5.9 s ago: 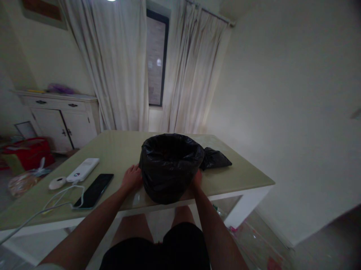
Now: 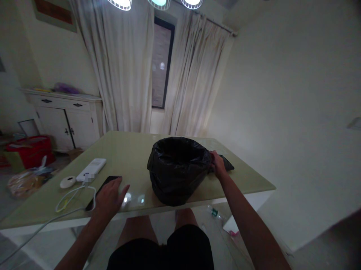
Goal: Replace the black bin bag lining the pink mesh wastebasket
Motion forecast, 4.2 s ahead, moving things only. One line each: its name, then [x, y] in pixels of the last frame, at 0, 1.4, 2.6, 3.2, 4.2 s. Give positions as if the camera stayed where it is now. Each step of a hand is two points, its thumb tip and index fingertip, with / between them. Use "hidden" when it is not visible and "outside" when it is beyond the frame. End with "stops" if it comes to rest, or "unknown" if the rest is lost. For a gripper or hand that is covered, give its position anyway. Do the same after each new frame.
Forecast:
bulky black bin bag: [178, 169] [172, 133] [131, 152] stops
flat black bin bag: [226, 163] hidden hidden [207, 114] [186, 151]
right hand: [209, 150]/[203, 154] [172, 77]/[168, 77] unknown

